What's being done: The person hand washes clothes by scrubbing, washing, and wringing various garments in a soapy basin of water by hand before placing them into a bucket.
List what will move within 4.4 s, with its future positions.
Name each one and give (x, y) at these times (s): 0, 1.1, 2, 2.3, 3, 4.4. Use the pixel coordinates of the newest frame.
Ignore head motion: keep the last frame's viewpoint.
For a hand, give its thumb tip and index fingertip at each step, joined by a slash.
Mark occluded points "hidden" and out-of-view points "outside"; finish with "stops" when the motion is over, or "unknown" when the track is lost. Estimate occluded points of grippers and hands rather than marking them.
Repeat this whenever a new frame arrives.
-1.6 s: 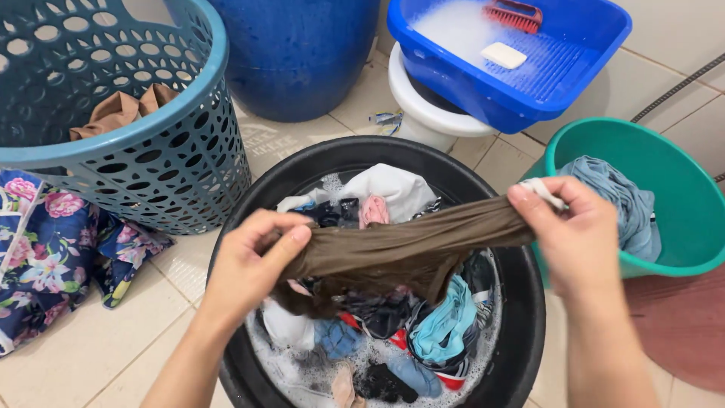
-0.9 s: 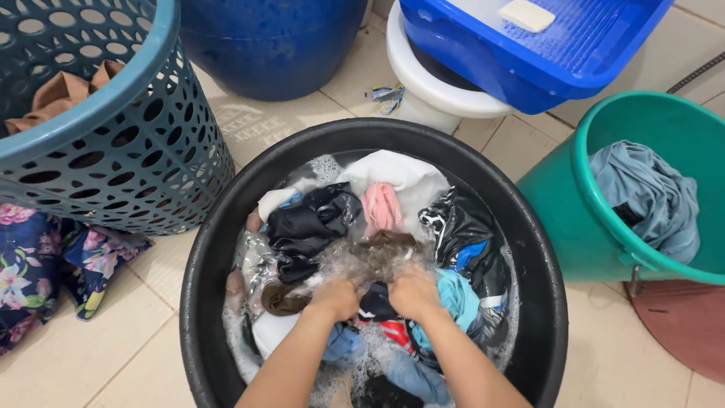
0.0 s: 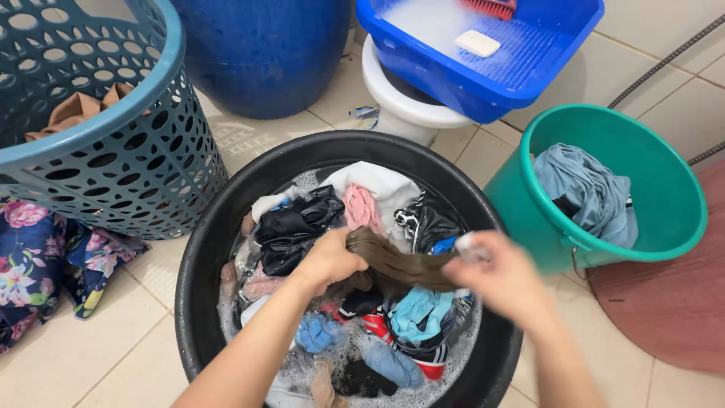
dark brown garment: (402, 263) (367, 271) (351, 248) (349, 261) (435, 245) (627, 186)
turquoise garment: (420, 314) (420, 314) (420, 314) (420, 314) (420, 314) (367, 246)
left hand: (366, 267)/(367, 242) (333, 216)/(343, 221) (308, 203)/(357, 219) (365, 200)/(379, 224) (415, 193)/(426, 226) (341, 209)/(347, 211)
right hand: (447, 266)/(464, 249) (393, 314)/(404, 265) (334, 278)/(355, 274) (328, 312)/(348, 314) (487, 207)/(478, 209) (394, 257)/(408, 252)

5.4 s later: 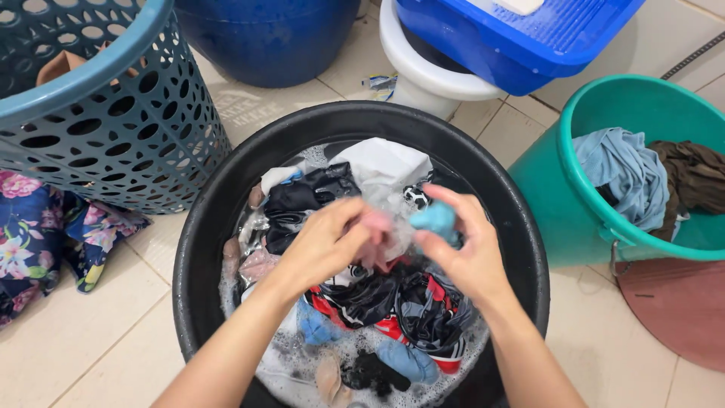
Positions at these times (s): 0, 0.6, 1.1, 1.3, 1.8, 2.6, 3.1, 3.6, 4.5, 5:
turquoise garment: (435, 222) (520, 265) (469, 256) (453, 263) (464, 200) (450, 226) (466, 212) (459, 229) (660, 187) (660, 187)
pink garment: (374, 232) (464, 255) (422, 258) (446, 237) (418, 203) (432, 168) (430, 215) (441, 249) (658, 138) (658, 138)
left hand: (366, 229)/(377, 225) (384, 219)/(386, 212) (385, 255)/(378, 251) (468, 274)/(426, 187) (483, 163)/(464, 166) (467, 182)/(444, 136) (448, 183)/(453, 190) (436, 204)/(452, 220) (458, 162)/(467, 173) (376, 202)/(379, 200)
right hand: (422, 229)/(431, 195) (518, 205)/(536, 235) (427, 281)/(429, 275) (453, 225)/(474, 232) (429, 264)/(464, 200) (553, 208)/(440, 213) (487, 192)/(489, 214) (469, 211)/(473, 224) (664, 175)/(704, 169) (424, 231)/(461, 203)

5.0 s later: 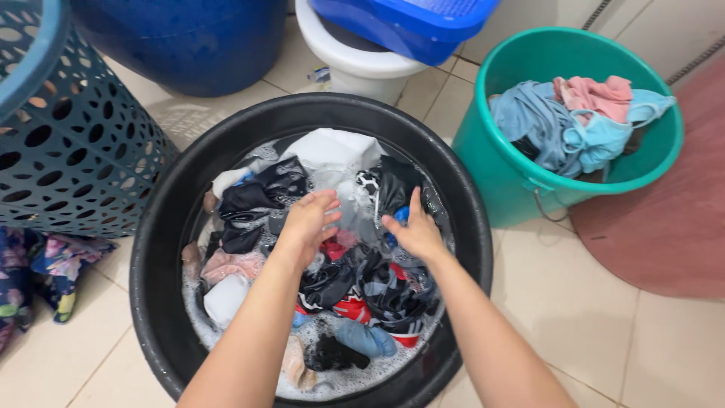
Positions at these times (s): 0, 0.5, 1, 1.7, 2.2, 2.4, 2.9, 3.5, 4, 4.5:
black and red patterned jersey: (365, 289) (343, 285) (330, 266) (249, 175) (240, 184) stops
black, white and blue patterned jersey: (391, 193) (370, 229) (320, 203) stops
small blue ribbed garment: (300, 320) (300, 320) (300, 320) (300, 320) (276, 285) (336, 242) (437, 213) (386, 265) (335, 199) (349, 248)
pale peach-pink garment: (232, 266) (232, 266) (232, 266) (232, 266) (247, 277) (234, 256) (245, 244) (308, 271) (326, 243) (350, 273)
bright blue cloth: hidden hidden hidden hidden hidden (251, 306) (251, 306) (251, 306) (251, 306) (277, 293)
left hand: (330, 195)/(335, 194) (361, 265)/(354, 248) (323, 229)/(313, 219) (278, 184)/(259, 151) (251, 276)/(248, 271) (251, 246)/(258, 252) (225, 183)/(229, 188) (312, 288)/(310, 271) (290, 290)/(276, 290) (295, 316)/(271, 311)
right hand: (385, 217)/(418, 184) (369, 206)/(375, 212) (370, 327)/(366, 245) (329, 217)/(330, 200) (319, 271)/(331, 270) (381, 220)/(379, 226) (492, 154)/(474, 154) (365, 289)/(356, 257) (370, 200)/(357, 207) (342, 291)/(332, 277)

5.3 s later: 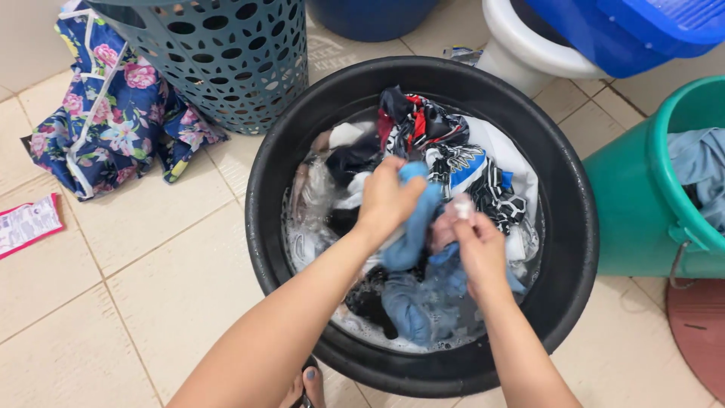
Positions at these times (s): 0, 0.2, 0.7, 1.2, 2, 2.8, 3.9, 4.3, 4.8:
small blue ribbed garment: (447, 258) (477, 248) (439, 241) (475, 238) (446, 227) (534, 167) (438, 197) (437, 212) (507, 171)
pale peach-pink garment: (451, 221) (487, 212) (456, 249) (491, 225) (457, 177) (527, 198) (379, 192) (371, 194) (520, 186)
beige garment: (351, 283) (351, 283) (351, 283) (351, 283) (406, 214) (506, 196) (417, 207) (425, 201) (502, 160)
bright blue cloth: (412, 221) (467, 200) (503, 163) stops
small white garment: (368, 215) (402, 193) (423, 147) stops
small black cloth: (372, 308) (372, 308) (373, 277) (488, 136) (500, 131) stops
large grey-blue garment: (421, 304) (421, 304) (421, 304) (452, 214) (474, 237) stops
left hand: (419, 179)/(406, 166) (484, 151)/(470, 112) (372, 197)/(363, 171) (353, 188)/(351, 170) (393, 220)/(395, 214) (517, 180)/(518, 158) (408, 233)/(426, 199) (423, 214)/(428, 195) (455, 181)/(453, 171)
right hand: (448, 219)/(437, 224) (492, 212)/(513, 182) (379, 291)/(392, 236) (498, 144)/(533, 143) (453, 185)/(450, 156) (517, 200)/(523, 201) (440, 237)/(431, 212) (446, 218)/(439, 209) (551, 171)/(543, 150)

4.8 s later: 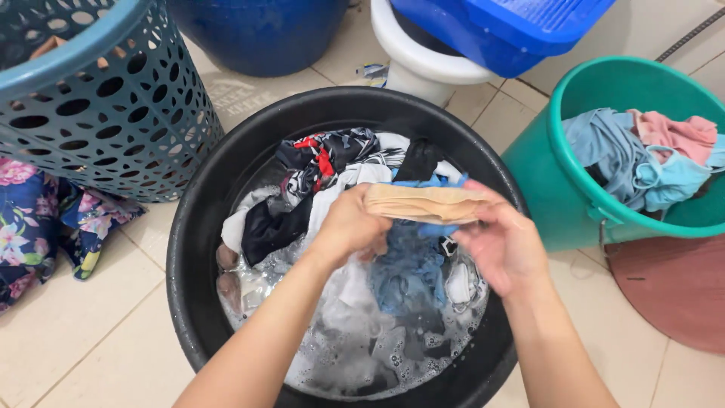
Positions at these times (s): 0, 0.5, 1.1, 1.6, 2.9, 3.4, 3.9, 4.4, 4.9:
small blue ribbed garment: (436, 204) (438, 213) (375, 274) (458, 261) hidden hidden (662, 212) stops
pale peach-pink garment: (453, 218) (389, 244) hidden hidden (649, 191) (640, 195) (631, 199) stops
beige garment: (425, 204) (414, 226) hidden hidden (633, 151) (645, 160) stops
large grey-blue garment: (408, 272) (408, 272) (408, 272) (408, 272) (408, 272) (408, 272) (401, 267) (461, 273) (469, 246)
left hand: (388, 227)/(385, 212) (391, 223)/(407, 203) (395, 200)/(403, 222) (437, 232)/(448, 236) (458, 157)/(460, 154) (380, 146)/(382, 144) (348, 214)/(346, 211) (378, 297)/(383, 257) (308, 113)/(319, 121)
right hand: (475, 206)/(464, 180) (433, 204)/(405, 196) (362, 265)/(390, 280) (436, 257)/(451, 264) (681, 147)/(708, 146) (563, 172)/(607, 147) (393, 268)/(406, 248) (470, 222)/(465, 214) (555, 204)/(593, 170)

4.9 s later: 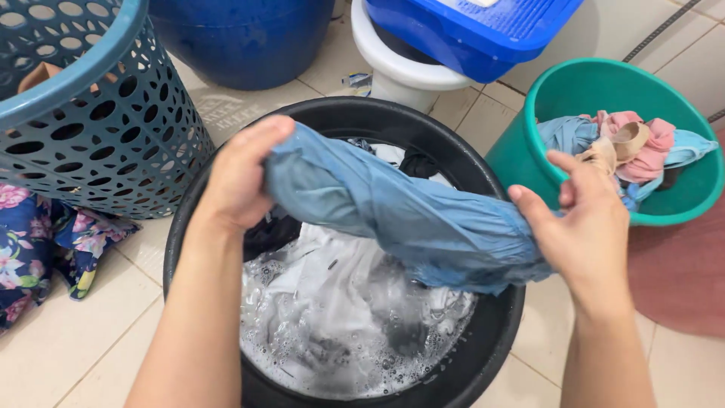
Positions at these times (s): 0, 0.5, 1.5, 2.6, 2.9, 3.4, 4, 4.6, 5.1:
large grey-blue garment: (402, 215) (362, 241) (408, 230) (444, 213) (430, 219) (401, 260) (403, 258) (615, 149) (615, 149)
left hand: (288, 121)/(299, 128) (368, 270)/(346, 217) (420, 284)/(369, 179) (397, 221)/(427, 199) (377, 168)/(430, 183) (447, 209)/(438, 225) (429, 222)/(416, 220) (423, 172)/(414, 168) (422, 153)/(413, 162)
right hand: (518, 192)/(549, 160) (370, 277)/(383, 242) (460, 205)/(455, 196) (491, 185)/(456, 182) (500, 171)/(473, 187) (369, 328)/(374, 322) (396, 333)/(387, 318) (520, 204)/(555, 140) (543, 204)/(557, 178)

